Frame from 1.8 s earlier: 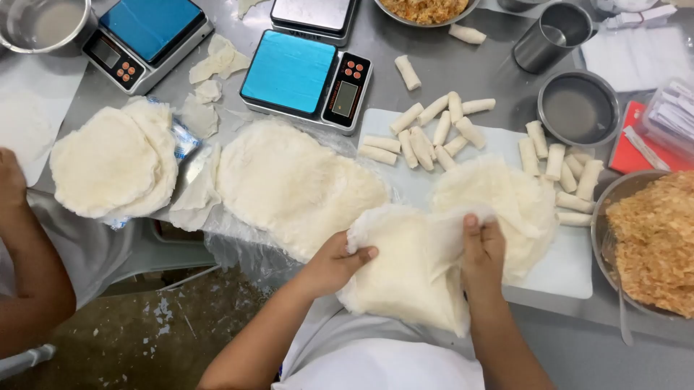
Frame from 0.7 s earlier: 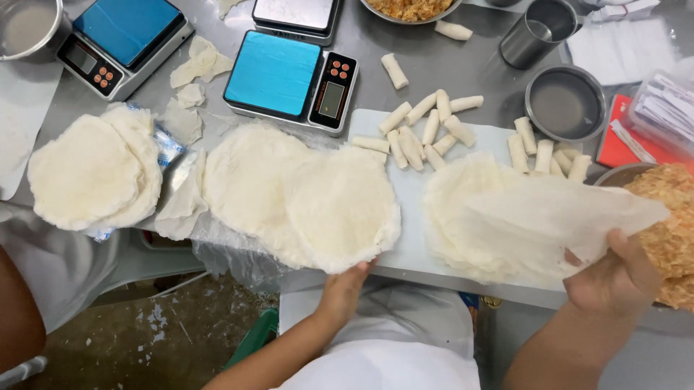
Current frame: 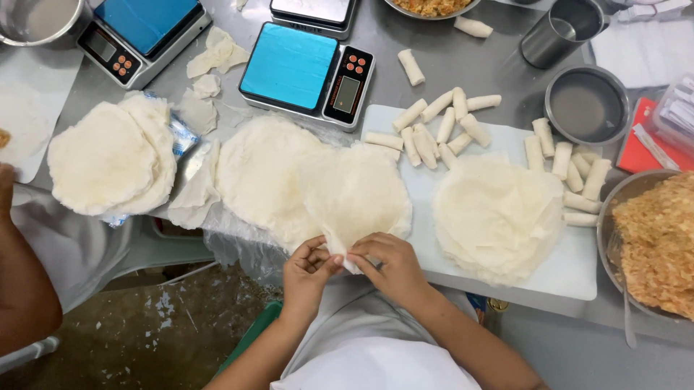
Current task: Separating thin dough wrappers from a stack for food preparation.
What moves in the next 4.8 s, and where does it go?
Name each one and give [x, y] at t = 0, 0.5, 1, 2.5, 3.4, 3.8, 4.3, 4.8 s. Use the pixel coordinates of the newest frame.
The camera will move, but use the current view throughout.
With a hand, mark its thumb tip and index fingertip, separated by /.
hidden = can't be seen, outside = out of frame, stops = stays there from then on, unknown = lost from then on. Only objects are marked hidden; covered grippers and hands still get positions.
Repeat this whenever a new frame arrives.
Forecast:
small stack of round dough wrappers: [356, 204] [357, 215] [376, 245] [417, 279] [410, 272] [412, 269] [412, 214] [379, 202]
thin round dough wrapper: hidden hidden hidden [438, 244] [439, 241] [460, 232] [565, 257] [522, 223]
left hand: [339, 258]/[328, 239] [340, 266]/[327, 234] [358, 269]/[363, 233] [401, 267]/[415, 235] [385, 263]/[416, 229] [387, 258]/[414, 224] [359, 213]/[378, 192] [331, 217]/[328, 195]
right hand: [348, 261]/[349, 253] [375, 224]/[382, 221] [372, 241]/[371, 232] [412, 255]/[431, 240] [422, 237]/[442, 240] [480, 218]/[489, 227] [637, 250]/[677, 263] [572, 211]/[597, 188]

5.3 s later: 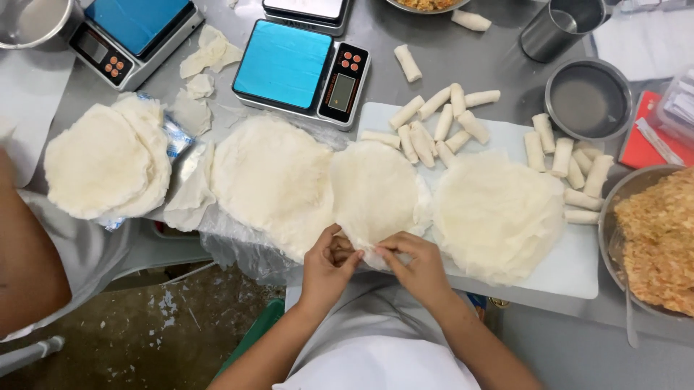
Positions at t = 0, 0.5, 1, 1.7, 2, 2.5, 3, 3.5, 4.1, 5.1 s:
small stack of round dough wrappers: [377, 199] [379, 211] [384, 233] [389, 263] [389, 265] [385, 274] [386, 261] [389, 268] [394, 273] [397, 266]
thin round dough wrapper: hidden hidden hidden [397, 233] [400, 240] [401, 237] [412, 233] [409, 235] [412, 225] [438, 227]
left hand: [361, 252]/[342, 227] [365, 253]/[360, 233] [358, 252]/[357, 221] [367, 253]/[367, 219] [368, 258]/[374, 226] [363, 260]/[373, 228] [371, 245]/[382, 225] [366, 260]/[372, 244] [371, 265]/[387, 229] [399, 248]/[406, 244]
right hand: [375, 251]/[372, 248] [405, 214]/[398, 221] [379, 241]/[390, 233] [398, 231]/[403, 230] [393, 242]/[401, 239] [404, 233]/[412, 236] [395, 237]/[404, 226] [401, 238]/[408, 237] [409, 234]/[409, 231] [454, 208]/[446, 207]

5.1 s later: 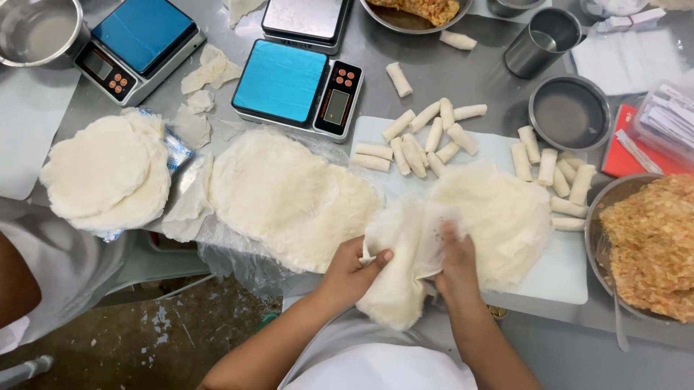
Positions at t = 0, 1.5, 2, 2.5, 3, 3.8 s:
small stack of round dough wrappers: [393, 271] [378, 216] [376, 218] [374, 216] [373, 217] [366, 218]
thin round dough wrapper: [432, 233] [488, 222] stops
left hand: [394, 252]/[401, 249] [369, 273]/[349, 238] [379, 274]/[365, 249] [379, 273]/[363, 249] [372, 273]/[361, 245] [361, 281]/[356, 266]
right hand: [446, 214]/[439, 214] [396, 255]/[393, 253] [388, 265]/[386, 265] [381, 269]/[381, 271] [375, 273]/[377, 268] [387, 243]/[391, 240]

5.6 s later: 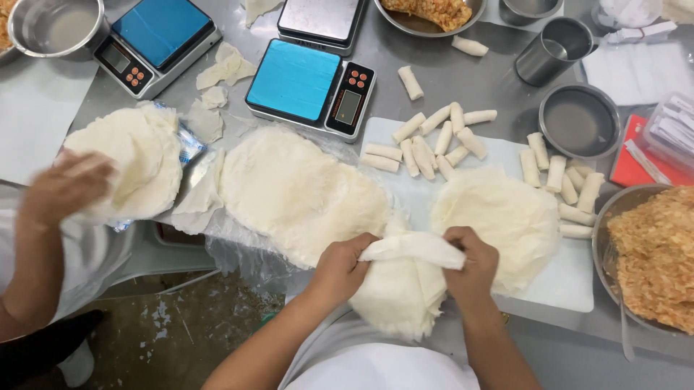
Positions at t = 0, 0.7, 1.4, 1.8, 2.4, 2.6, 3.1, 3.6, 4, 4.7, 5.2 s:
small stack of round dough wrappers: [397, 284] [338, 196] [382, 211] [379, 211] [401, 200] [402, 216] [401, 212] [402, 211] [399, 248] [404, 271] [406, 281]
thin round dough wrapper: [436, 251] [497, 198] [504, 219] stops
left hand: [368, 255]/[381, 251] [343, 231]/[357, 203] [343, 252]/[354, 237] [367, 261]/[360, 242] [382, 226]/[372, 198] [371, 253]/[375, 239] [378, 260]/[371, 242] [383, 258]/[376, 243] [374, 277]/[383, 243] [377, 258]/[385, 239] [398, 258]/[392, 251]
right hand: [429, 240]/[442, 242] [482, 245]/[480, 228] [368, 249]/[367, 248] [366, 259]/[364, 255] [470, 232]/[455, 232] [449, 235]/[440, 229] [374, 272]/[386, 253] [388, 257]/[390, 251] [411, 236]/[417, 244] [416, 254]/[423, 244] [407, 260]/[421, 248]

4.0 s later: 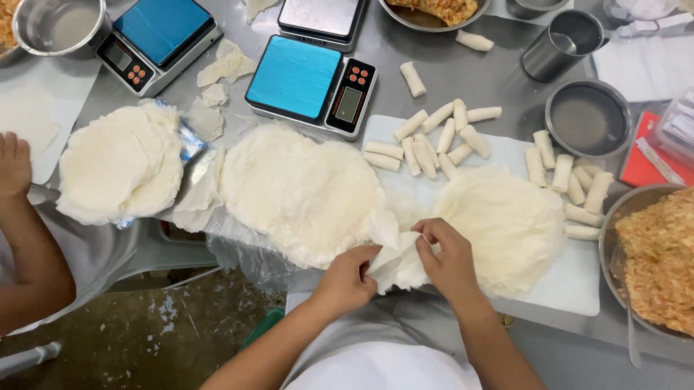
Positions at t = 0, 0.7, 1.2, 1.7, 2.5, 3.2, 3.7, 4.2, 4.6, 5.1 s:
small stack of round dough wrappers: [398, 249] [403, 273] [407, 283] [408, 273] [402, 277] [400, 272] [365, 240] [340, 231] [429, 296] [501, 232]
thin round dough wrapper: hidden hidden hidden [435, 260] [421, 262] [428, 257] [474, 257] [538, 248] [497, 224] hidden
left hand: [372, 278]/[382, 244] [375, 259]/[383, 240] [396, 259]/[391, 252] [388, 257]/[385, 249] [387, 268]/[392, 253] [377, 238]/[388, 232] [313, 214]/[320, 209] [328, 221]/[332, 194] [431, 291]/[440, 256] [376, 228]/[368, 213]
right hand: [410, 237]/[416, 245] [416, 255]/[422, 245] [406, 261]/[421, 248] [424, 252]/[429, 248] [425, 260]/[424, 250] [442, 241]/[450, 256] [498, 242]/[505, 245] [576, 240]/[571, 195] [466, 276]/[467, 226] [543, 222]/[556, 212]

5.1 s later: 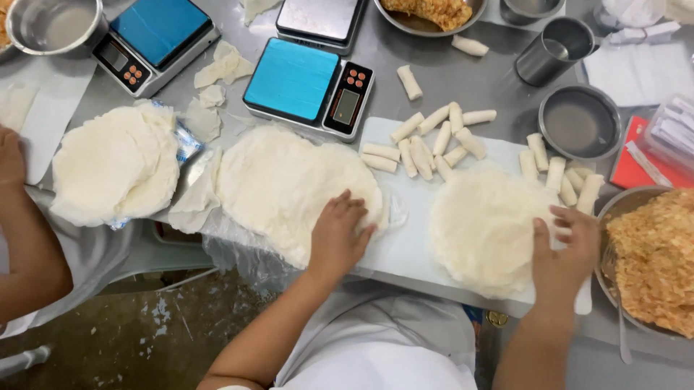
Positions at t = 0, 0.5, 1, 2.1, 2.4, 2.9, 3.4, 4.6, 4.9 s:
small stack of round dough wrappers: [325, 204] [407, 218] [397, 223] [390, 251] [387, 250] [397, 265] [387, 258] [350, 214] [335, 201]
thin round dough wrapper: hidden hidden hidden hidden hidden hidden [452, 241] [531, 249] [587, 220]
left hand: [373, 229]/[366, 214] [349, 231]/[345, 223] [369, 254]/[364, 240] [376, 254]/[373, 233] [379, 254]/[364, 232] [388, 245]/[381, 241] [371, 225]/[356, 214] [320, 190]/[322, 186] [323, 214]/[308, 190]
right hand: [537, 223]/[550, 213] [435, 220]/[465, 193] [390, 243]/[397, 243] [392, 237]/[397, 240] [403, 241]/[409, 228] [409, 252]/[422, 238] [462, 232]/[464, 231] [571, 234]/[555, 223] [509, 233]/[532, 222]

